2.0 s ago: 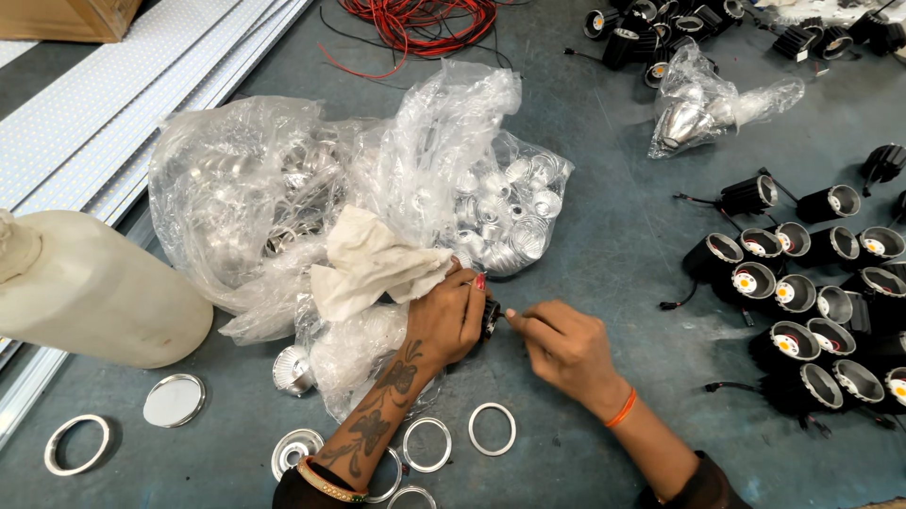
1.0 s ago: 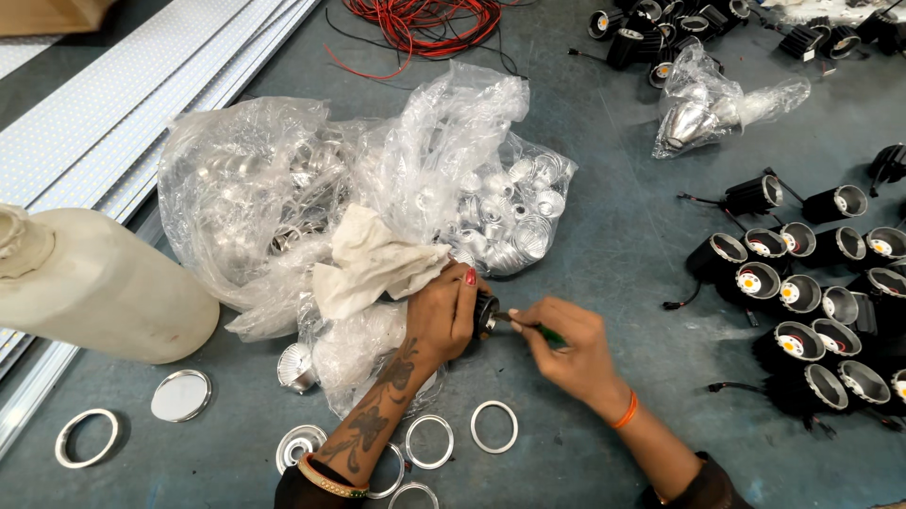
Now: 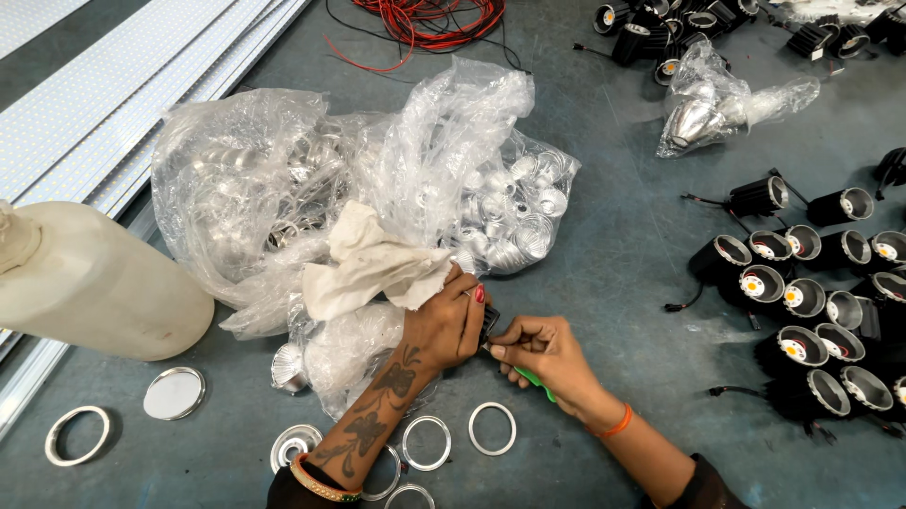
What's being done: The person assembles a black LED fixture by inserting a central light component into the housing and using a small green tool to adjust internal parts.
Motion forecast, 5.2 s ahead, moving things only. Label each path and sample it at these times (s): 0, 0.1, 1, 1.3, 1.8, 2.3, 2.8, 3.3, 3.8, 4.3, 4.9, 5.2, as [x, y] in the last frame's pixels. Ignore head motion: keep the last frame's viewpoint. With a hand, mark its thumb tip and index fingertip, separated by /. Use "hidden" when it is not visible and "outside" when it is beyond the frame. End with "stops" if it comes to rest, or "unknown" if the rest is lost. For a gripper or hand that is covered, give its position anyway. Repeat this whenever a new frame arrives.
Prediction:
small green-handled blade tool: [524, 372] [523, 372] [567, 303] [557, 319] [576, 310] [592, 300] [597, 299] [555, 324] [523, 311] [524, 316] [553, 314] [526, 313]
left hand: [479, 293]/[482, 304] [480, 295]/[482, 305] [500, 305]/[484, 299] [523, 315]/[513, 289] [494, 297]/[508, 275] [519, 302]/[498, 306] [461, 360]/[495, 307] [482, 347]/[486, 290] [483, 345]/[496, 291] [488, 347]/[502, 294] [481, 342]/[501, 290] [483, 341]/[497, 289]
right hand: [494, 349]/[493, 352] [493, 350]/[495, 354] [552, 299]/[553, 291] [538, 309]/[537, 297] [556, 298]/[556, 287] [573, 284]/[574, 276] [576, 285]/[578, 276] [539, 320]/[541, 312] [537, 320]/[525, 307] [536, 319]/[526, 310] [534, 312]/[532, 303] [535, 319]/[527, 310]

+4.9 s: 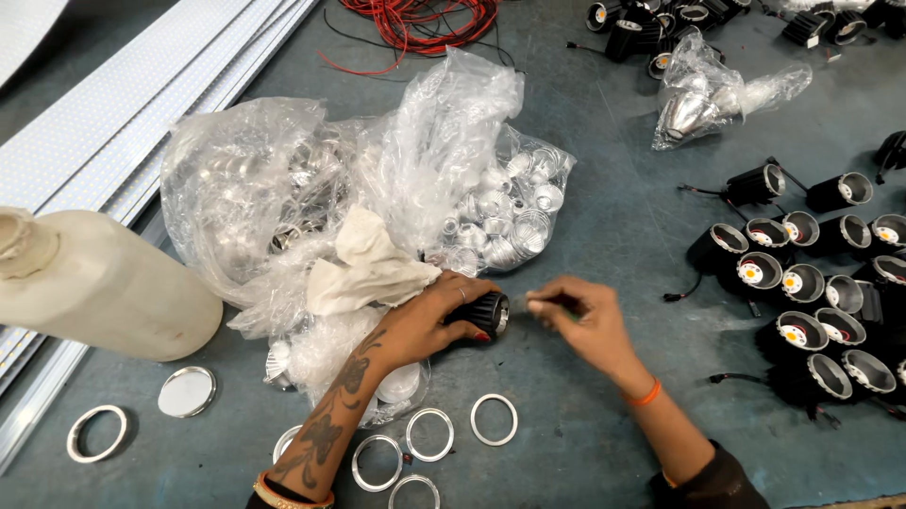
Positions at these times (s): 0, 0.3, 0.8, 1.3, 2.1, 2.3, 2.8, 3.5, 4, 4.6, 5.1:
small green-handled blade tool: [552, 308] [525, 308] [539, 318] [543, 322] [553, 311] [545, 310] [552, 303] [528, 330] [545, 336] [550, 297] [543, 320]
left hand: [482, 337]/[500, 286] [484, 336]/[496, 285] [481, 337]/[498, 288] [484, 338]/[498, 285] [484, 338]/[496, 285] [484, 337]/[494, 287] [487, 338]/[495, 286] [493, 332]/[475, 291] [492, 350]/[488, 305] [493, 349]/[486, 300] [493, 334]/[480, 293]
right hand: [533, 308]/[531, 299] [534, 314]/[526, 305] [531, 318]/[523, 311] [527, 318]/[523, 309] [536, 307]/[535, 299] [527, 305]/[528, 299] [535, 299]/[534, 289] [537, 327]/[526, 318] [527, 311]/[518, 309] [534, 296]/[532, 282] [536, 320]/[525, 308]

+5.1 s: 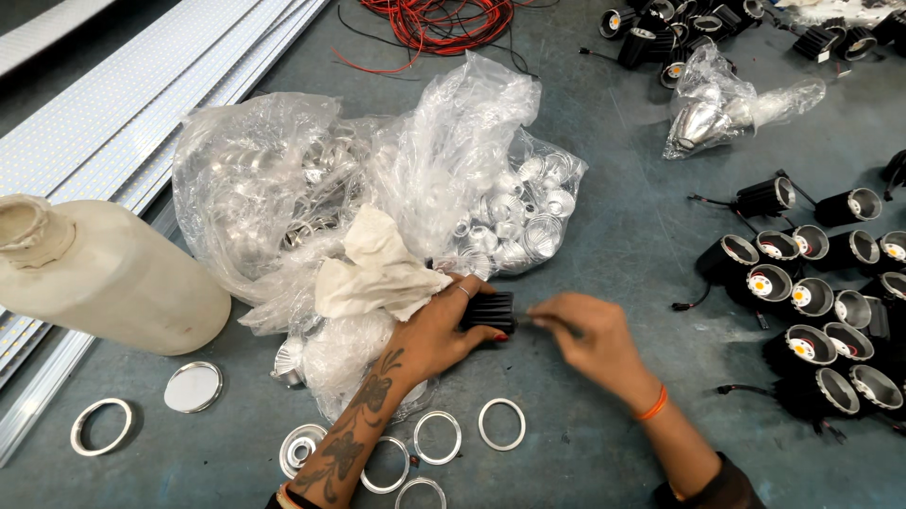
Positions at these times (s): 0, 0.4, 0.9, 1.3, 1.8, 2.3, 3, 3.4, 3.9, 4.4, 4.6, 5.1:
black finned LED housing: [488, 311] [490, 320] [490, 326] [494, 330] [498, 331] [491, 328] [482, 324] [480, 327] stops
small green-handled blade tool: [552, 322] [553, 316] [573, 297] [582, 294] [590, 287] [588, 286] [578, 296] [557, 323] [553, 321] [526, 328] [529, 329] [531, 334]
left hand: [501, 335]/[490, 293] [507, 332]/[505, 292] [491, 299]/[483, 299] [492, 277]/[481, 299] [507, 305]/[489, 306] [476, 355]/[515, 304] [488, 355]/[484, 296] [481, 356]/[482, 300] [485, 356]/[494, 299] [477, 353]/[503, 306] stops
right hand: [545, 321]/[534, 310] [540, 317]/[533, 305] [561, 297]/[557, 287] [571, 288]/[568, 280] [578, 284]/[576, 274] [578, 283]/[575, 273] [566, 292]/[561, 283] [535, 324]/[532, 315] [533, 320]/[529, 311] [527, 331]/[516, 323] stops

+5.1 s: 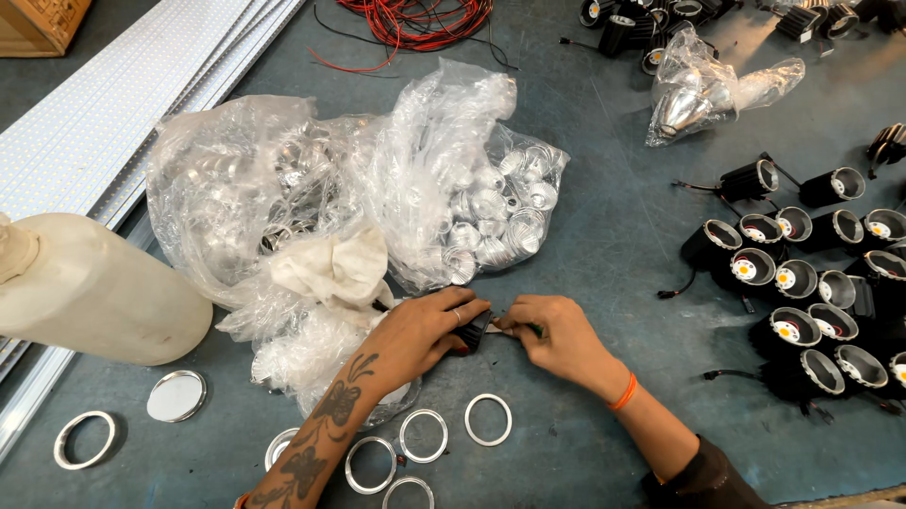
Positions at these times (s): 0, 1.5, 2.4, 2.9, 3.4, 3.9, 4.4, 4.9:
small green-handled blade tool: [518, 329] [527, 319] [525, 327] [528, 323] [521, 330] [524, 329] [526, 324] [540, 303]
left hand: [462, 349]/[486, 303] [458, 342]/[468, 289] [461, 346]/[468, 293] [461, 348]/[471, 294] [461, 349]/[470, 297] [462, 351]/[476, 300] [461, 348]/[472, 296] [464, 367]/[480, 309]
right hand: [515, 329]/[502, 325] [517, 317]/[501, 305] [516, 326]/[498, 315] [513, 323]/[499, 315] [507, 329]/[496, 324] [512, 331]/[498, 324] [516, 327]/[502, 317] [523, 300]/[517, 293]

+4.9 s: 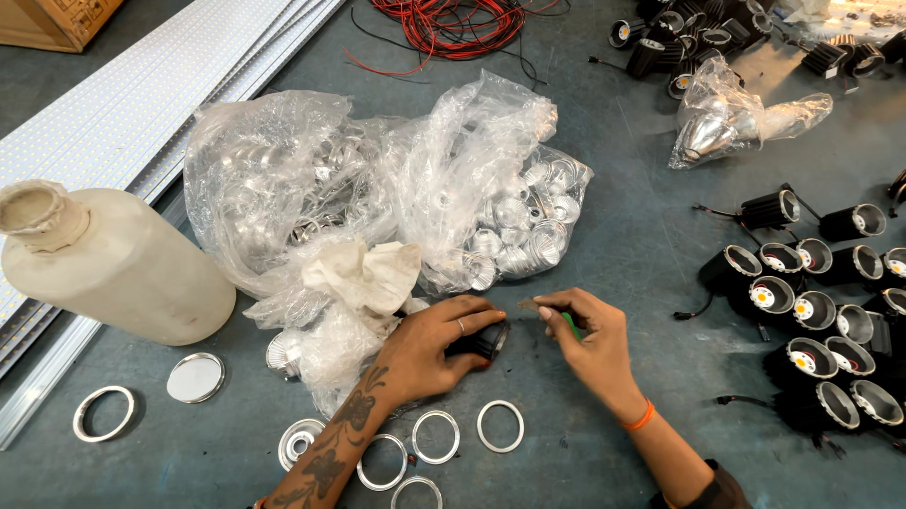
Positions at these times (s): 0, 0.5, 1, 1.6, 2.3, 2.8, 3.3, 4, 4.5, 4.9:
black finned LED housing: [483, 339] [477, 328] [477, 325] [489, 342] [490, 351] [493, 354] [482, 344] [474, 348] [476, 322] [480, 315]
small green-handled blade tool: [561, 314] [515, 321] [559, 328] [550, 318] [566, 313] [567, 311] [565, 310] [546, 335] stops
left hand: [483, 371]/[503, 315] [491, 356]/[473, 295] [491, 355]/[476, 302] [512, 326]/[505, 315] [491, 303]/[477, 313] [495, 386]/[515, 323] [499, 374]/[486, 317] [476, 375]/[480, 326] [477, 320]/[474, 280] [478, 337]/[475, 287]
right hand: [544, 310]/[539, 302] [523, 329]/[517, 318] [541, 328]/[534, 317] [537, 323]/[531, 313] [557, 309]/[553, 302] [556, 309]/[552, 300] [554, 307]/[548, 294] [525, 333]/[519, 332] [527, 331]/[520, 330] [531, 327]/[522, 327]

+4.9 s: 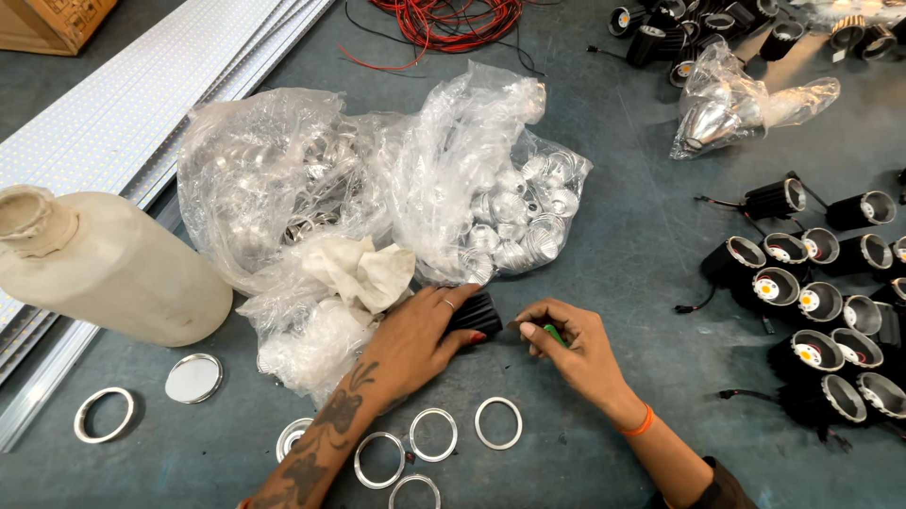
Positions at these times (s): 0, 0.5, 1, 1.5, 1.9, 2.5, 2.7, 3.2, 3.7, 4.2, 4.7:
black finned LED housing: [476, 314] [475, 302] [477, 323] [471, 333] stops
small green-handled blade tool: [546, 331] [552, 328] [552, 326] [544, 333] [540, 337] [537, 340] [533, 338] [541, 339] [539, 341] [538, 344] [529, 351]
left hand: [474, 336]/[471, 286] [477, 335]/[477, 277] [463, 326]/[484, 290] [466, 349]/[479, 309] [463, 355]/[481, 315] [461, 354]/[478, 314] [462, 354]/[478, 315] [464, 350]/[474, 311] [466, 353]/[473, 312] [461, 353]/[473, 313] [463, 341]/[468, 307]
right hand: [528, 326]/[519, 325] [529, 325]/[522, 325] [531, 322]/[524, 320] [517, 327]/[516, 322] [508, 332]/[507, 327] [508, 342]/[503, 336] [507, 340]/[504, 344] [512, 339]/[509, 337] [507, 337]/[505, 333] [505, 340]/[504, 340] [502, 357]/[501, 355]

